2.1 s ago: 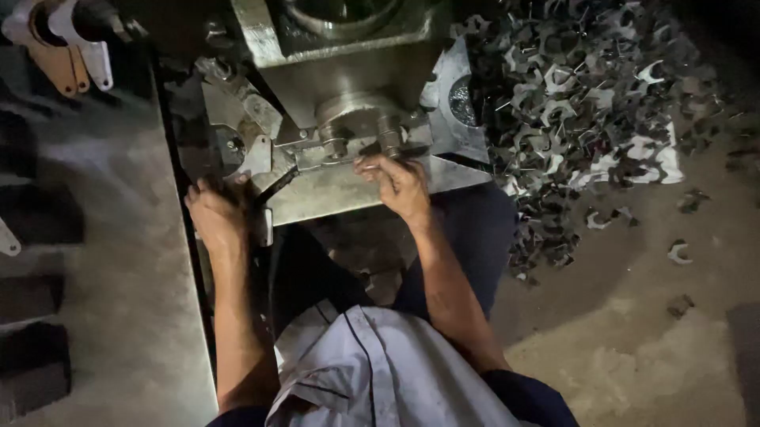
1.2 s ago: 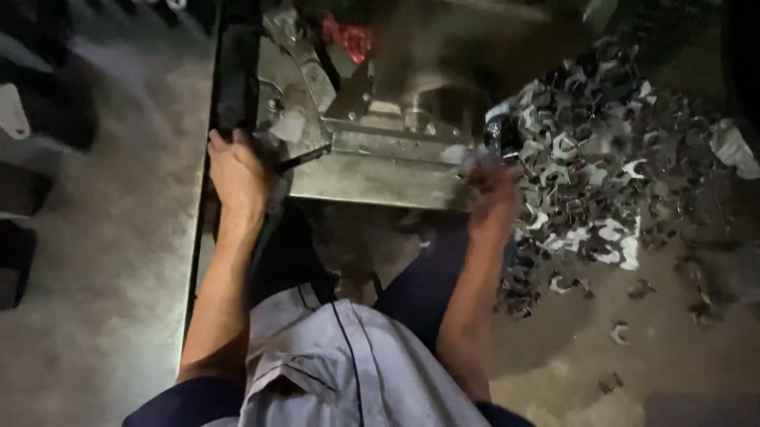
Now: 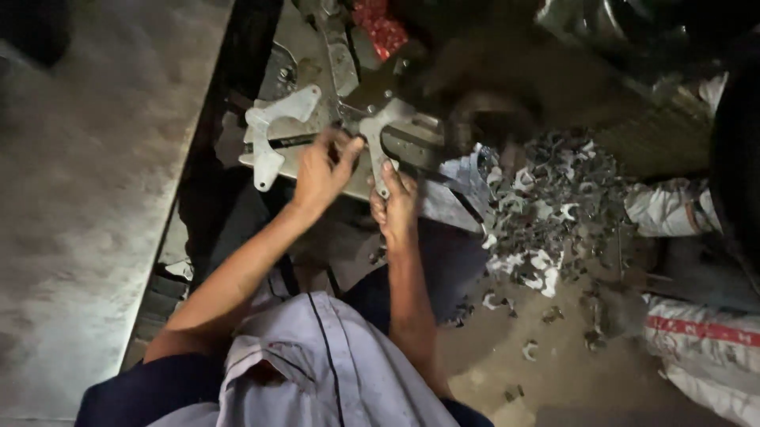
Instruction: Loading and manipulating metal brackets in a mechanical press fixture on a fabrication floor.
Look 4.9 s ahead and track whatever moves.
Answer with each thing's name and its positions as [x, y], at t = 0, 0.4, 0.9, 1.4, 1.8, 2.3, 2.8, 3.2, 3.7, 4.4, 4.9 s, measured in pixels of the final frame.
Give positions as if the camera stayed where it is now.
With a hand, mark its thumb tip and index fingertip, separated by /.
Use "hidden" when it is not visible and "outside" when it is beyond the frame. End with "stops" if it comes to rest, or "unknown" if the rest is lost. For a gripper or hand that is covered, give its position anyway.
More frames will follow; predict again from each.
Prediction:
notched steel bracket: [374, 133] [370, 134] [408, 146] [415, 166] [409, 163] [412, 156] [435, 147] hidden hidden hidden hidden
notched steel bracket: [266, 123] [266, 123] [266, 123] [266, 123] [266, 123] [292, 120] [275, 111] [318, 161] [375, 136] [376, 140] [401, 151]
left hand: [362, 146]/[349, 153] [354, 149]/[347, 150] [390, 148]/[400, 128] [380, 168]/[388, 155] [376, 178]/[373, 174] [288, 125]/[257, 108] [243, 103]/[237, 115] [307, 145]/[290, 142] [366, 148]/[346, 146] [354, 160]/[346, 156] [374, 153]/[382, 139]
right hand: [390, 165]/[376, 183] [385, 164]/[371, 180] [440, 171]/[411, 161] [412, 191]/[405, 188] [419, 180]/[412, 174] [420, 174]/[421, 162] [445, 160]/[453, 154] [506, 199]/[464, 189] [388, 166]/[373, 182] [392, 158]/[376, 172] [421, 169]/[406, 158]

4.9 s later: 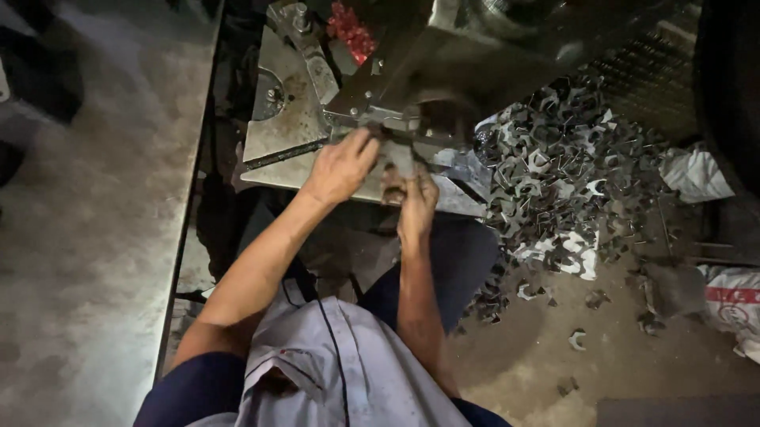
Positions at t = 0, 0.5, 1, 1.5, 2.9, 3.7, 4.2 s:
notched steel bracket: [392, 151] [374, 167] [404, 160] [406, 154] hidden hidden hidden
left hand: [366, 157]/[371, 142] [370, 163]/[374, 160] [359, 177]/[359, 175] [359, 175]/[358, 172] [358, 172]/[350, 168] [368, 180]/[361, 159] [204, 113]/[205, 102]
right hand: [413, 165]/[399, 158] [405, 197]/[396, 198] [423, 180]/[411, 171] [419, 176]/[408, 167] [552, 200]/[534, 186] [406, 162]/[399, 169] [410, 156]/[408, 158]

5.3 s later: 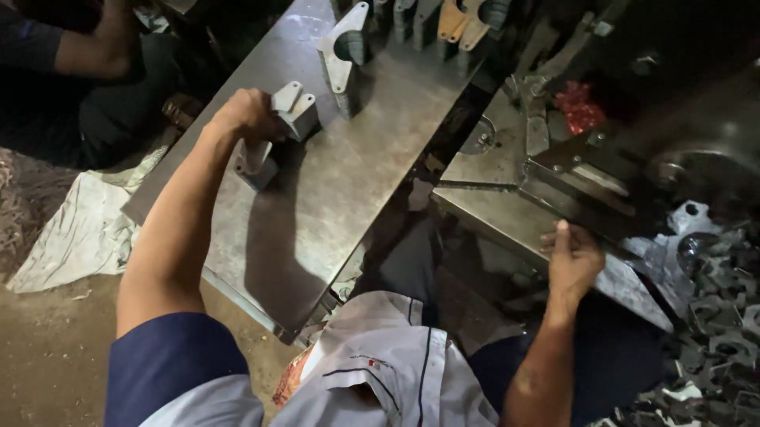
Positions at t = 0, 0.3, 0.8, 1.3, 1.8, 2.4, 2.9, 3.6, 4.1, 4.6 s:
stack of flat steel brackets: [266, 130] [270, 131] [363, 198] [384, 208] [426, 212] [482, 193] [495, 168] [486, 166] [461, 175] [454, 172]
left hand: [280, 142]/[271, 116] [278, 140]/[263, 124] [359, 191]/[342, 176] [375, 201]/[361, 186] [413, 205]/[401, 193] [471, 189]/[461, 176] [483, 155]/[478, 146] [484, 146]/[463, 138] [464, 146]/[480, 140] [476, 150]/[491, 139]
right hand: [562, 224]/[555, 226] [535, 222]/[529, 225] [387, 245]/[379, 245] [382, 246]/[373, 244] [412, 251]/[405, 239] [467, 238]/[454, 229] [488, 219]/[469, 208] [507, 199]/[508, 171] [511, 195]/[510, 168] [506, 203]/[513, 166]

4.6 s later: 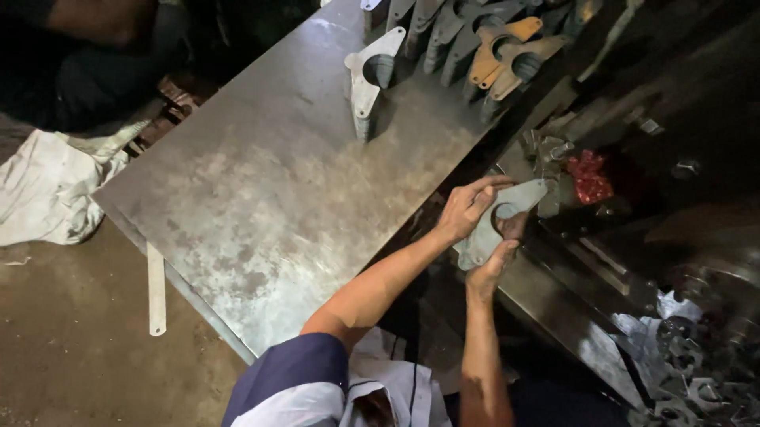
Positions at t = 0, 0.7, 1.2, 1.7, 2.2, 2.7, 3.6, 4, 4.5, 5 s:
stack of flat steel brackets: [493, 219] [492, 215] [492, 202] [472, 194] stops
notched steel bracket: hidden hidden hidden [499, 199] [521, 217] [554, 251] [552, 237] [574, 266] [564, 298] [586, 291]
left hand: [494, 188]/[507, 177] [496, 182]/[509, 182] [491, 174]/[503, 179] [501, 186]/[483, 171] [533, 208]/[516, 201] [548, 243]/[523, 254] [520, 274]/[523, 269] [559, 260]/[583, 238] [554, 275]/[559, 274] [542, 281]/[548, 277]
right hand: [514, 245]/[522, 207] [513, 237]/[530, 205] [509, 231]/[527, 202] [498, 285]/[504, 271] [508, 296]/[481, 282] [561, 279]/[535, 287] [558, 259]/[534, 269] [579, 291]/[554, 282] [587, 333]/[578, 326] [584, 317]/[588, 303]

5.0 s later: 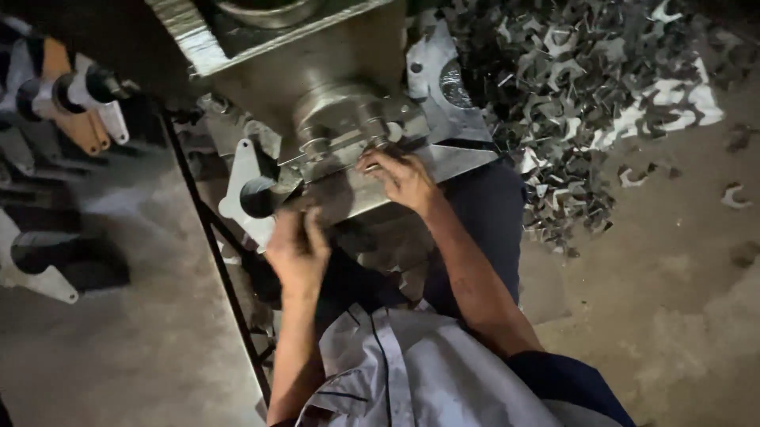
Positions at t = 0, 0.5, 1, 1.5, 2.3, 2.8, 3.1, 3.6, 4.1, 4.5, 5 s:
notched steel bracket: [354, 158] [351, 152] [354, 133] hidden hidden hidden hidden hidden hidden hidden hidden
notched steel bracket: hidden hidden [221, 186] [304, 187] [297, 153] [324, 147] [331, 170] [348, 167] [344, 156] [379, 116] hidden
notched steel bracket: hidden hidden hidden hidden hidden hidden hidden hidden [235, 191] [239, 216] [311, 175]
left hand: [310, 210]/[308, 202] [242, 201]/[231, 218] [207, 203]/[200, 218] [299, 191]/[303, 203] [305, 201]/[302, 201] [310, 164]/[301, 148] [316, 187]/[310, 174] [214, 207]/[185, 200] [225, 197]/[214, 217] [227, 211]/[215, 227] [302, 170]/[303, 190]
right hand: [379, 170]/[363, 164] [366, 162]/[361, 146] [380, 140]/[378, 132] [358, 180]/[345, 190] [318, 164]/[322, 181] [366, 144]/[347, 136] [359, 180]/[353, 185] [374, 172]/[353, 170] [371, 165]/[357, 155] [372, 137]/[369, 122] [409, 135]/[418, 123]

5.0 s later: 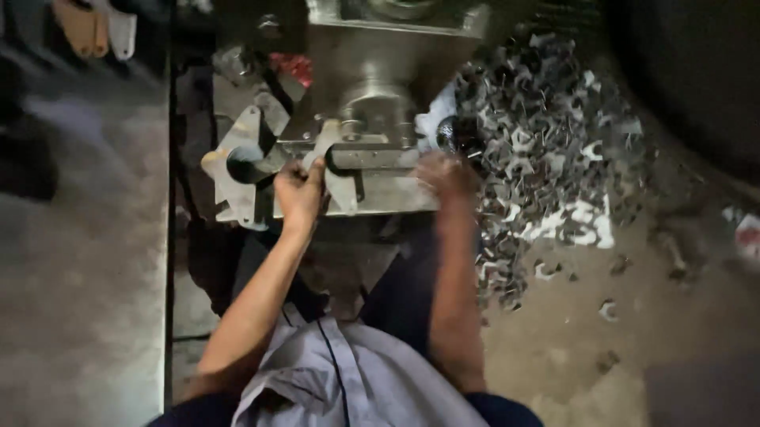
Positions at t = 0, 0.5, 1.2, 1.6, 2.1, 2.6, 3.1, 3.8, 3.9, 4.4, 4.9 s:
notched steel bracket: [325, 166] [329, 151] [348, 175] [366, 164] [376, 164] hidden hidden hidden hidden hidden hidden
notched steel bracket: hidden hidden hidden hidden [256, 154] [290, 185] [338, 155] [350, 150] [351, 152] [367, 172] [364, 171]
left hand: [320, 159]/[312, 177] [324, 150]/[313, 159] [324, 151]/[326, 153] [344, 197]/[349, 183] [248, 157]/[217, 157] [275, 168]/[264, 173] [325, 137]/[324, 155] [340, 161]/[334, 136] [332, 163]/[333, 143] [336, 192]/[347, 174] [291, 184]/[288, 166]
right hand: [424, 164]/[431, 158] [345, 175]/[340, 182] [392, 171]/[371, 160] [375, 178]/[370, 173] [376, 177]/[395, 157] [447, 167]/[442, 156] [357, 177]/[352, 181] [378, 160]/[368, 162] [381, 157]/[369, 148] [364, 188]/[352, 188] [381, 190]/[364, 180]

